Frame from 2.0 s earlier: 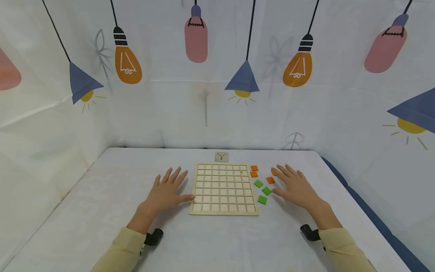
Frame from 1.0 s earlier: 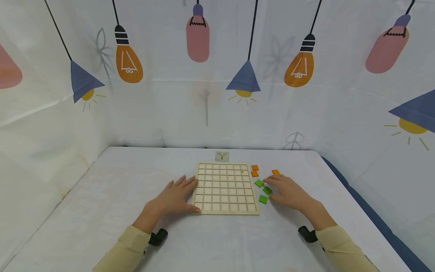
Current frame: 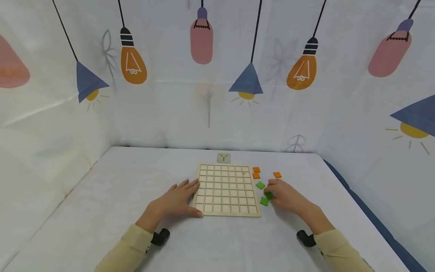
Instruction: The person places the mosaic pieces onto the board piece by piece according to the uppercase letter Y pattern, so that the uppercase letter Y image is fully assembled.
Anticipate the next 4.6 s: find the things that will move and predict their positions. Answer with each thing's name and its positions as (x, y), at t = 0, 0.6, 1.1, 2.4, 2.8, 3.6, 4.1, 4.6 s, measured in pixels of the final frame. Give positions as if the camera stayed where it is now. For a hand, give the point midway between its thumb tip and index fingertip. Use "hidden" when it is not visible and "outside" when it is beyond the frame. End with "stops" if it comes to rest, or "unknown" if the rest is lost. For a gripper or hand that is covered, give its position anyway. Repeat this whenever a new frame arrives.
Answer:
green square mosaic tile: (268, 195) (269, 195) (266, 192) (253, 190) (245, 191) (235, 192) (230, 195) (227, 197)
right hand: (270, 198) (272, 200) (269, 197) (255, 194) (248, 195) (237, 196) (231, 199) (228, 201)

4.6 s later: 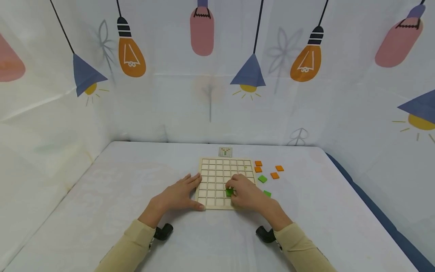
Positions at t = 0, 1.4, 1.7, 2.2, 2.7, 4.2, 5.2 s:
right hand: (231, 195) (229, 195) (230, 196) (231, 198) (231, 199) (256, 198) (272, 200)

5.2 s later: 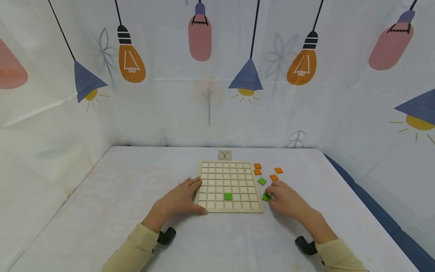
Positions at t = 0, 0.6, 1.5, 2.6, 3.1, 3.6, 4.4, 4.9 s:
green square mosaic tile: (266, 197) (266, 197) (267, 198) (256, 189) (250, 186) (244, 185) (237, 188) (233, 187)
right hand: (270, 202) (268, 202) (270, 203) (258, 194) (252, 190) (246, 189) (238, 191) (234, 191)

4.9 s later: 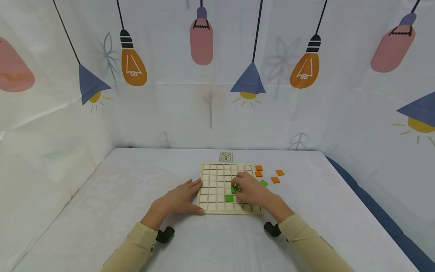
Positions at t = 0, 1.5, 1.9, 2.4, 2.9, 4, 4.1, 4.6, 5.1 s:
right hand: (235, 192) (229, 192) (229, 192) (229, 193) (232, 194) (251, 190) (253, 190) (260, 187) (263, 187)

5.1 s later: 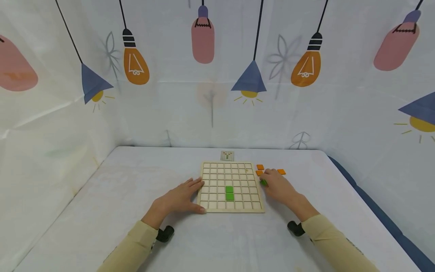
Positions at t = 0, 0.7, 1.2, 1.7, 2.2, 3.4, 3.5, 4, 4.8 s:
green square mosaic tile: (264, 182) (264, 183) (265, 184) (265, 184) (263, 184) (260, 183) (259, 183) (255, 183) (248, 183)
right hand: (264, 186) (265, 186) (265, 187) (266, 187) (265, 188) (264, 187) (262, 187) (258, 187) (250, 187)

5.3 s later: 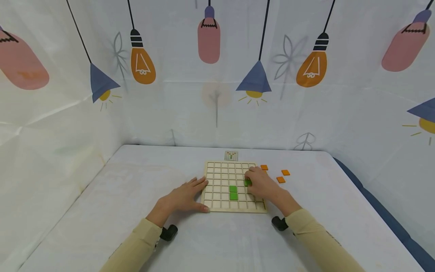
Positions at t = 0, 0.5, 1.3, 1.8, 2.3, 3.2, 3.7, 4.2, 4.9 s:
green square mosaic tile: (247, 183) (243, 182) (236, 182) stops
right hand: (249, 186) (244, 186) (237, 184) (234, 184) (233, 183) (234, 183) (238, 184) (247, 183) (258, 182)

